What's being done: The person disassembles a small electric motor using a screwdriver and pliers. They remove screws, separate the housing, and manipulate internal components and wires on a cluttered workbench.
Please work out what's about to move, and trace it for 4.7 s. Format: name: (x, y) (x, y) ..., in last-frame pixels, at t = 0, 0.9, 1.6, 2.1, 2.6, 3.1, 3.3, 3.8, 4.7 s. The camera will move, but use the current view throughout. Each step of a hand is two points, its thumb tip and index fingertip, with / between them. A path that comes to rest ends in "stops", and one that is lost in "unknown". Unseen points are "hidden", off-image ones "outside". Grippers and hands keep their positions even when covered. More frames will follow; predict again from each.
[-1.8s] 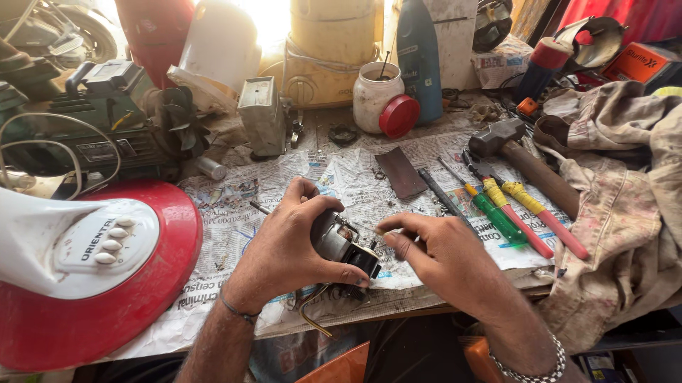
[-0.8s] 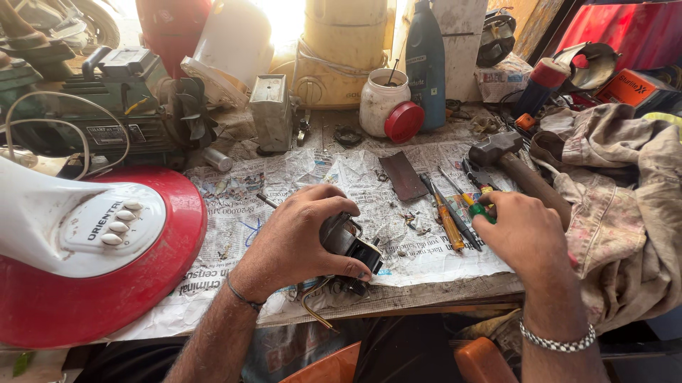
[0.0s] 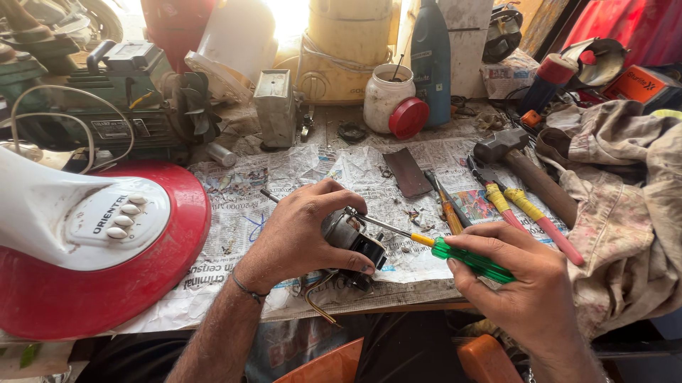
green-handled screwdriver: (443, 249) (437, 251) (436, 248) (434, 249) (429, 254) (428, 255) (431, 256) stops
left hand: (371, 274)/(363, 215) (368, 272)/(357, 215) (368, 274)/(350, 212) stops
right hand: (454, 262)/(452, 238) (440, 267)/(443, 239) (429, 259)/(437, 240) (429, 259)/(438, 243) (421, 258)/(430, 245) (424, 259)/(432, 244) (416, 265)/(436, 247) (422, 264)/(438, 251) (429, 268)/(443, 250)

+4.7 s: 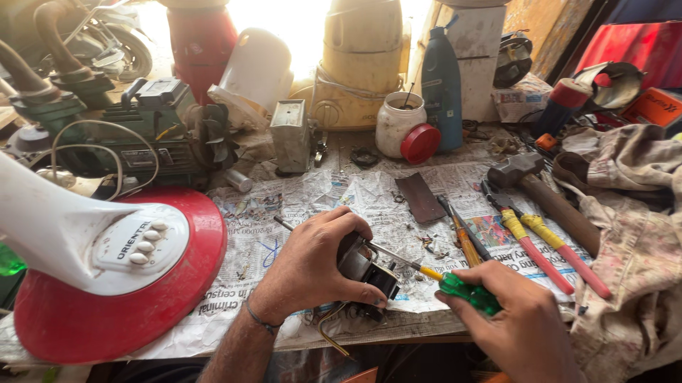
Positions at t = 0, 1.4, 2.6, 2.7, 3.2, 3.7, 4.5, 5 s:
green-handled screwdriver: (450, 282) (444, 288) (443, 284) (440, 285) (446, 285) (452, 289) (452, 297) (454, 296)
left hand: (381, 303)/(365, 242) (382, 305)/(364, 241) (387, 311)/(359, 214) (396, 310)/(337, 213) (399, 290)/(359, 235) (406, 290)/(363, 234) (422, 293)/(365, 246) (425, 295)/(363, 247)
right hand: (445, 296)/(459, 277) (439, 301)/(453, 276) (442, 300)/(443, 268) (441, 299)/(439, 268) (462, 303)/(430, 275) (453, 297)/(447, 282) (451, 316)/(445, 284) (459, 288)/(440, 277)

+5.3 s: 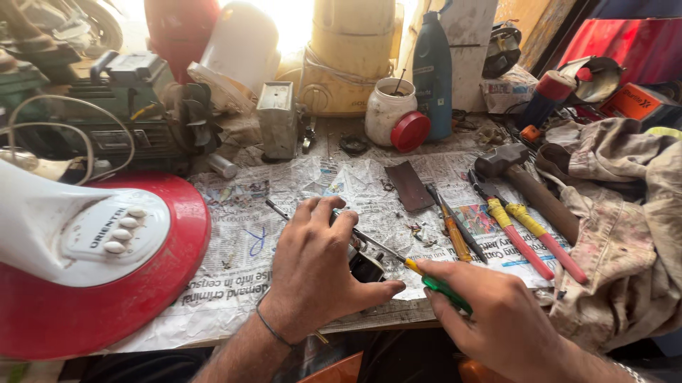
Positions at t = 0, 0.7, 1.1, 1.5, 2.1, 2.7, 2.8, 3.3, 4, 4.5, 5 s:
small metal electric motor: (357, 256) (365, 253) (364, 249) (363, 249) (359, 247) (343, 258) (338, 254) (344, 246) (344, 249) (341, 248) (345, 252)
green-handled screwdriver: (429, 280) (441, 264) (432, 259) (437, 264) (430, 259) (489, 299) (478, 314) (421, 313) (415, 312) (411, 312) (424, 307)
left hand: (400, 285)/(350, 220) (397, 262)/(352, 232) (391, 260)/(346, 230) (392, 259)/(346, 233) (388, 253)/(343, 231) (336, 317)/(350, 193) (324, 309)/(340, 193) (358, 293)/(344, 210) (348, 299)/(336, 217) (346, 296)/(338, 214) (343, 295)/(336, 223)
right hand: (435, 298)/(426, 266) (446, 288)/(413, 257) (432, 264)/(419, 247) (451, 290)/(407, 256) (430, 252)/(405, 242) (487, 317)/(481, 278) (479, 330)/(471, 292) (436, 332)/(423, 304) (434, 335)/(414, 307) (427, 336)/(410, 308) (446, 336)/(406, 309)

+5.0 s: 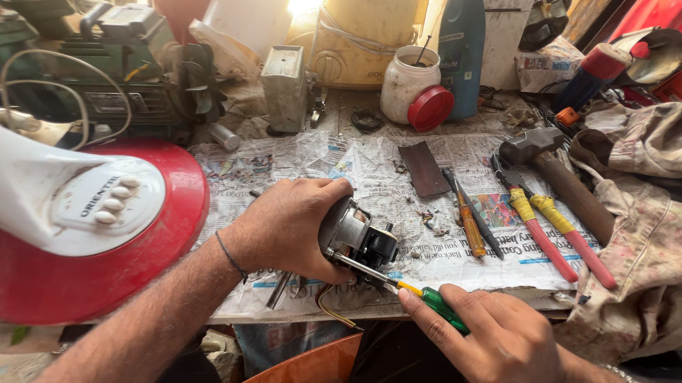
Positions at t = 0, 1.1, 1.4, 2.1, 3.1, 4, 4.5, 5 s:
small metal electric motor: (351, 234) (349, 252) (341, 248) (340, 228) (339, 234) (344, 236) (340, 238) (343, 245)
green-handled screwdriver: (430, 298) (439, 325) (424, 315) (473, 276) (461, 270) (412, 306) (424, 303) (436, 315)
left hand: (346, 278)/(343, 203) (345, 291)/(343, 216) (341, 289)/(342, 210) (332, 271)/(345, 191) (324, 277)/(353, 195) (338, 276)/(346, 201) (331, 285)/(348, 203) (335, 286)/(351, 213)
right hand: (452, 329)/(411, 298) (451, 354)/(407, 323) (435, 312)/(413, 308) (457, 300)/(465, 270) (439, 282)/(450, 245) (422, 327)/(415, 302) (431, 324)/(413, 295) (441, 334)/(410, 312)

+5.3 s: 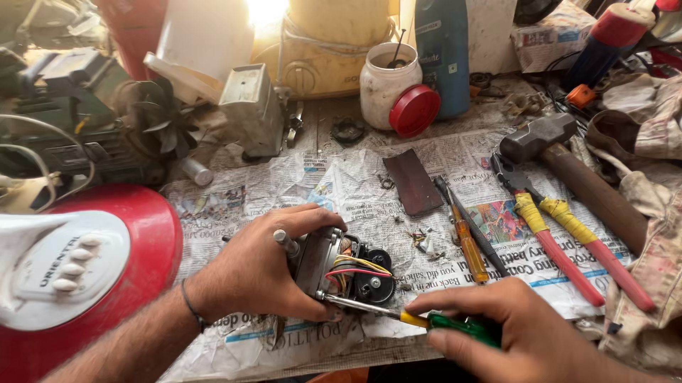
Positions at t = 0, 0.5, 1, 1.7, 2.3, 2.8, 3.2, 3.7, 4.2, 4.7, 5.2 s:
small metal electric motor: (330, 269) (330, 270) (329, 255) (349, 224) (343, 273) (344, 272) (343, 273) (349, 281) (339, 273) (338, 274) (333, 262)
green-handled screwdriver: (437, 322) (438, 340) (427, 313) (474, 354) (459, 341) (442, 340) (450, 336) (455, 340) (442, 332) (412, 334) (521, 249)
left hand: (329, 314)/(338, 229) (330, 315)/(339, 236) (328, 305)/(337, 224) (339, 291)/(339, 174) (328, 324)/(354, 236) (347, 325)/(353, 237) (339, 334)/(357, 232) (346, 335)/(357, 251) (340, 327)/(355, 240) (348, 331)/(351, 251) (296, 292)/(304, 190)
right hand: (445, 351)/(425, 319) (451, 346)/(442, 323) (430, 336)/(409, 309) (490, 362)/(461, 321) (472, 364)/(454, 326) (462, 367)/(441, 329) (469, 360)/(437, 335) (472, 365)/(438, 336) (454, 357)/(444, 317) (480, 366)/(439, 345) (501, 263)/(480, 230)

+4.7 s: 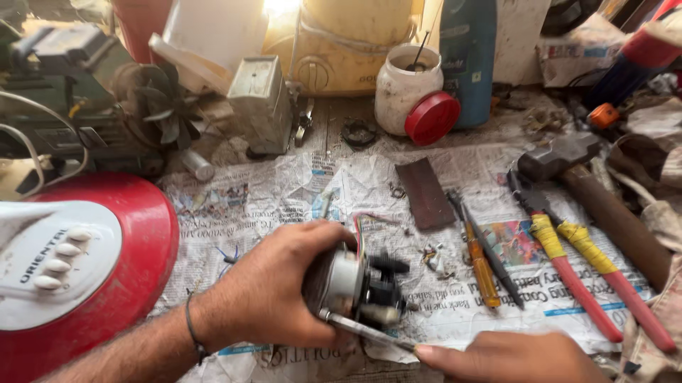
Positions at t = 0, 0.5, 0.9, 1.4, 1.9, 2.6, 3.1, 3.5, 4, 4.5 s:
small metal electric motor: (341, 283) (336, 271) (345, 257) (344, 254) (369, 247) (374, 268) (368, 261) (363, 262) (365, 264) (360, 252)
green-handled screwdriver: (410, 348) (549, 287) (511, 244) (509, 257) stops
pliers with red and yellow handles: (565, 240) (565, 240) (565, 240) (565, 240) (565, 240) (565, 240) (565, 240) (565, 240) (572, 236) outside
left hand: (348, 345)/(355, 259) (295, 299)/(311, 193) (280, 265)/(279, 253) (311, 318)/(308, 316) (337, 308)/(312, 250) (376, 333)/(368, 218) (382, 314)/(348, 211) (362, 313)/(343, 217) (362, 315)/(343, 213) (370, 290)/(337, 197)
right hand: outside/(436, 360) (510, 283)/(490, 246) (521, 247)/(520, 210) (384, 353)/(387, 319) (420, 320)/(428, 299) (455, 293)/(467, 269) (555, 260)/(570, 233) (543, 272)/(559, 245) (587, 257)/(609, 231) (521, 360)/(510, 355)

